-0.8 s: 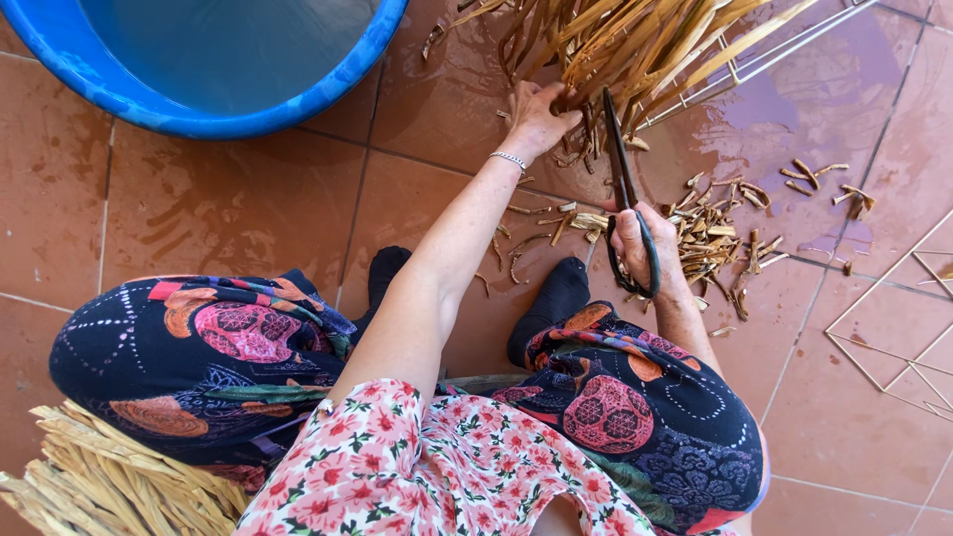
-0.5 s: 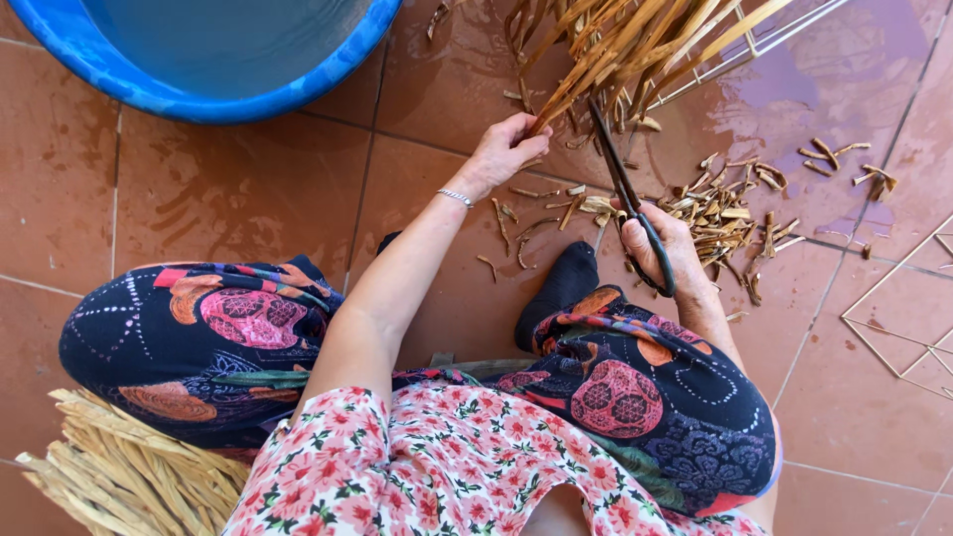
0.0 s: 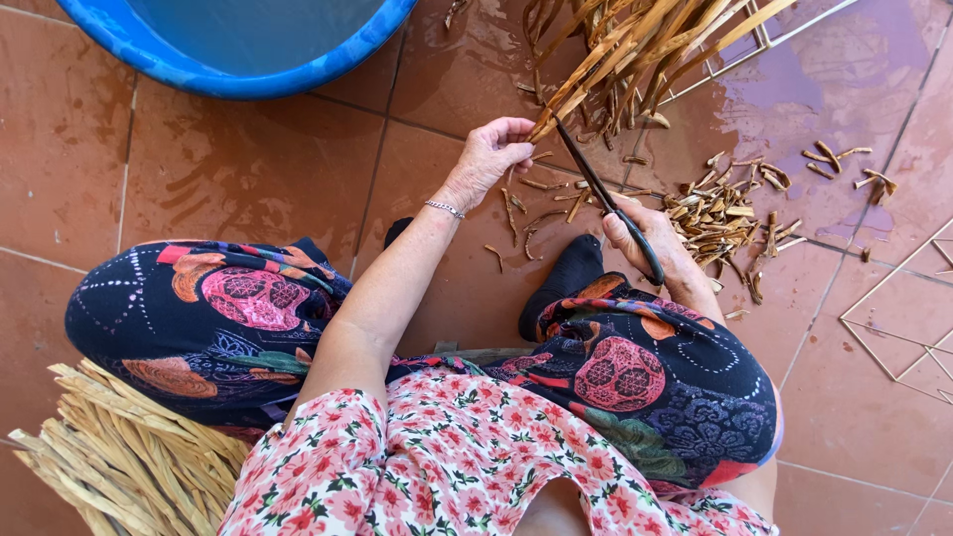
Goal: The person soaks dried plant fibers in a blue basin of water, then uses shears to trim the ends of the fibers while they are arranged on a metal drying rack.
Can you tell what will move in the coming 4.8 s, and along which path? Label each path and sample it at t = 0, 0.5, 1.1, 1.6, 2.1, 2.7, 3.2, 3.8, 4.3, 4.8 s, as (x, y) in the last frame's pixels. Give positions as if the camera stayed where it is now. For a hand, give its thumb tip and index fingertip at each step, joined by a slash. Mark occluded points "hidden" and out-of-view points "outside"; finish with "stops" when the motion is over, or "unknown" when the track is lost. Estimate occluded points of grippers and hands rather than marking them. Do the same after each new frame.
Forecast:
large black shears: (609, 204) (587, 197) (609, 166) (676, 167) (674, 182) (655, 189) (601, 198) (583, 192) (589, 196) (572, 186)
bunch of wet brown plant fibers: (608, 52) (605, 57) (624, 19) (624, 19) (612, 22) (567, 52) (563, 45) stops
left hand: (529, 147)/(534, 130) (522, 152)/(522, 142) (532, 166)/(531, 163) (581, 76)/(588, 45) (616, 79)/(571, 47) (560, 112)/(553, 91) (534, 137)/(531, 85) (525, 154)/(523, 92) (514, 125)/(515, 109) (501, 120)/(506, 127)
right hand: (605, 219)/(603, 193) (584, 218)/(588, 194) (610, 176)/(596, 181) (696, 160)/(646, 175) (695, 184)/(645, 190) (663, 202)/(631, 200) (611, 214)/(590, 202) (591, 201)/(573, 204) (593, 207)/(580, 212) (580, 196)/(563, 195)

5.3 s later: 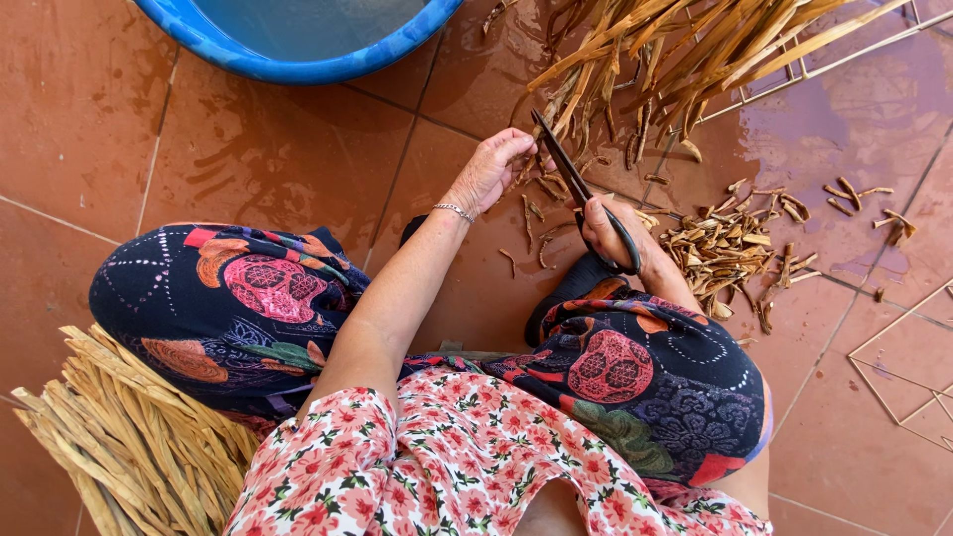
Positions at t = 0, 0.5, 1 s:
large black shears: (584, 197) (603, 191) (594, 200)
right hand: (591, 199)/(573, 210) (603, 198)/(590, 204) (596, 211)/(593, 220)

